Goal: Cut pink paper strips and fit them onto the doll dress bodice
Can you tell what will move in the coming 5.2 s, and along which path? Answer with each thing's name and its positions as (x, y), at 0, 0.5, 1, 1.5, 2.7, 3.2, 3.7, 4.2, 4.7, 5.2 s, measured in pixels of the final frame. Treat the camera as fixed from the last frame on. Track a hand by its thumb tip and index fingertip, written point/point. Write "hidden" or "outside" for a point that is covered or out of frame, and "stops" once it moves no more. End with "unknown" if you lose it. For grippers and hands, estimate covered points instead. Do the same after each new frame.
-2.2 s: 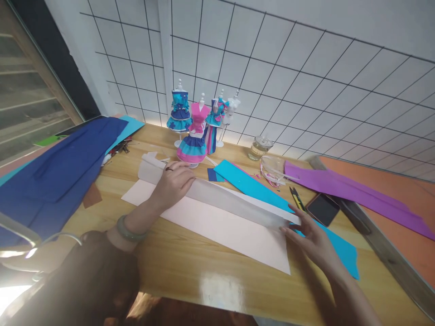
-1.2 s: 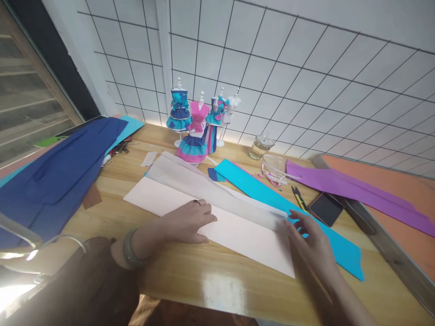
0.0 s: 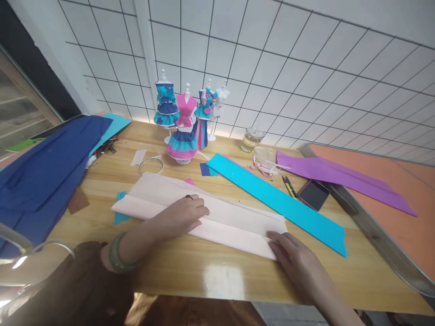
pale pink crepe paper sheet: (203, 214) (204, 213) (205, 214) (203, 212) (201, 220) (204, 221) stops
left hand: (201, 221)/(203, 220) (214, 224)/(209, 224) (205, 195)/(207, 192) (215, 226)/(214, 218) (197, 202)/(195, 207) (192, 217)/(192, 219) (188, 221)/(197, 215) (172, 220)/(186, 212) (162, 217)/(168, 214) (161, 219)/(170, 216)
right hand: (274, 245)/(268, 236) (251, 230)/(243, 225) (256, 210)/(253, 208) (257, 201)/(256, 204) (268, 233)/(261, 224) (270, 251)/(259, 237) (270, 253)/(259, 239) (271, 256)/(260, 241) (271, 258)/(261, 243) (269, 253)/(262, 240)

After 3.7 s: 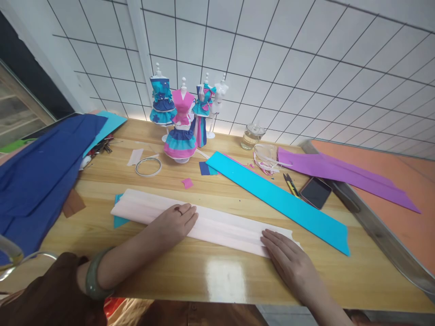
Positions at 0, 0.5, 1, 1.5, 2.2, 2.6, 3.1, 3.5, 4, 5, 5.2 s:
left hand: (188, 223)/(197, 216) (171, 222)/(185, 213) (160, 220)/(167, 216) (159, 222)/(168, 218) (159, 219)/(171, 214) (160, 222)/(177, 213) (164, 228)/(177, 214) (166, 230)/(170, 208) (161, 233)/(160, 205) stops
right hand: (272, 254)/(261, 240) (273, 257)/(262, 241) (273, 259)/(262, 243) (271, 254)/(264, 240) (273, 252)/(263, 235) (290, 256)/(278, 239) (202, 238)/(205, 212) (194, 244)/(196, 218) (205, 248)/(209, 217) (265, 254)/(275, 229) (270, 253)/(281, 230)

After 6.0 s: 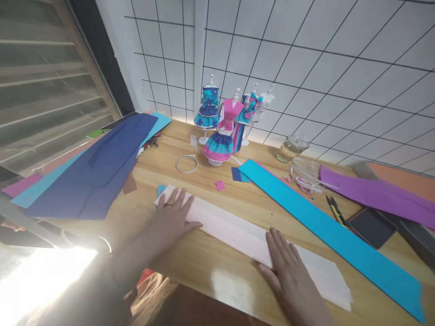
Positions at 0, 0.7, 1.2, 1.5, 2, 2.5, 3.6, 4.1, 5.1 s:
pale pink crepe paper sheet: (235, 233) (236, 239) (247, 253) (312, 228) (300, 196) (277, 189) (271, 193) (276, 196) (275, 194)
left hand: (199, 222)/(193, 197) (188, 206)/(181, 188) (194, 183)/(195, 167) (314, 253)/(306, 246) (296, 213)/(293, 209) (277, 190)/(270, 194) (273, 193)/(275, 190) (272, 189)/(274, 187) (263, 196)/(262, 185)
right hand: (259, 267)/(267, 235) (276, 263)/(280, 266) (296, 290)/(290, 288) unknown

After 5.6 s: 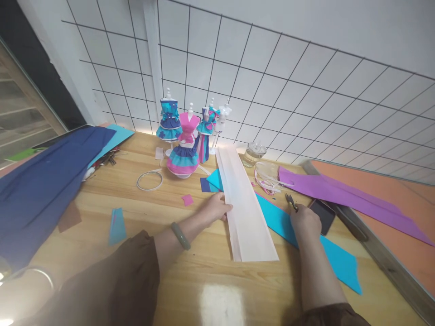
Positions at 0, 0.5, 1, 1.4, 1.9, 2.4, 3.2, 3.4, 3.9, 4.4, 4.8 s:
black and yellow thread snips: (292, 204) (315, 195) (266, 271) (271, 270) (280, 291) (291, 301) (280, 281) (279, 281) (278, 279) (278, 278) (278, 273)
left hand: (233, 208)/(233, 200) (236, 212)/(236, 201) (237, 212)/(237, 209) (242, 213)/(241, 210) (249, 224)/(249, 221) (249, 229)/(249, 223) stops
right hand: (291, 208)/(292, 209) (314, 199)/(315, 193) (248, 267)/(233, 263) (254, 258)/(240, 246) (268, 276)/(249, 284) (274, 277)/(264, 289) (270, 260)/(259, 272) (270, 260)/(259, 271) (271, 261)/(260, 274) (272, 259)/(260, 272) (267, 251)/(257, 263)

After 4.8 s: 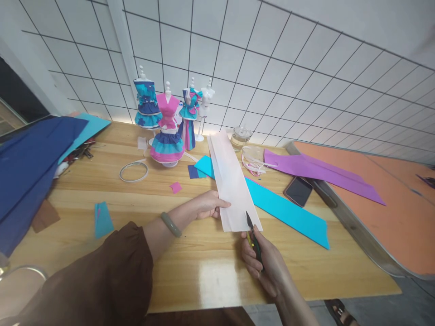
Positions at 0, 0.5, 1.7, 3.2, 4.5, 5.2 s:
black and yellow thread snips: (253, 237) (252, 235) (249, 227) (248, 225) (256, 226) (250, 222)
right hand: (251, 225)/(243, 236) (251, 223)/(245, 235) (248, 215)/(244, 232) (246, 213)/(248, 235) (254, 214)/(244, 218) (247, 211)/(246, 222)

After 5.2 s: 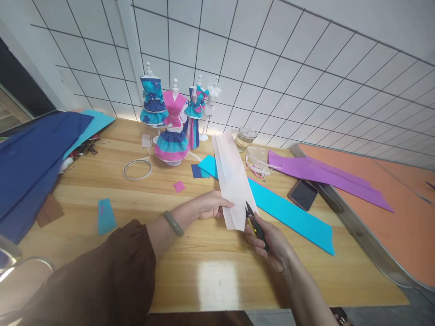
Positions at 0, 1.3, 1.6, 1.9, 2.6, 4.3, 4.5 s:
black and yellow thread snips: (255, 225) (251, 219) (251, 219) (250, 218) (249, 216) (246, 203) hidden
right hand: (252, 213)/(250, 225) (248, 207)/(244, 220) (248, 205)/(244, 217) (248, 205)/(244, 216) (247, 205)/(248, 219) (243, 196)/(247, 210) unknown

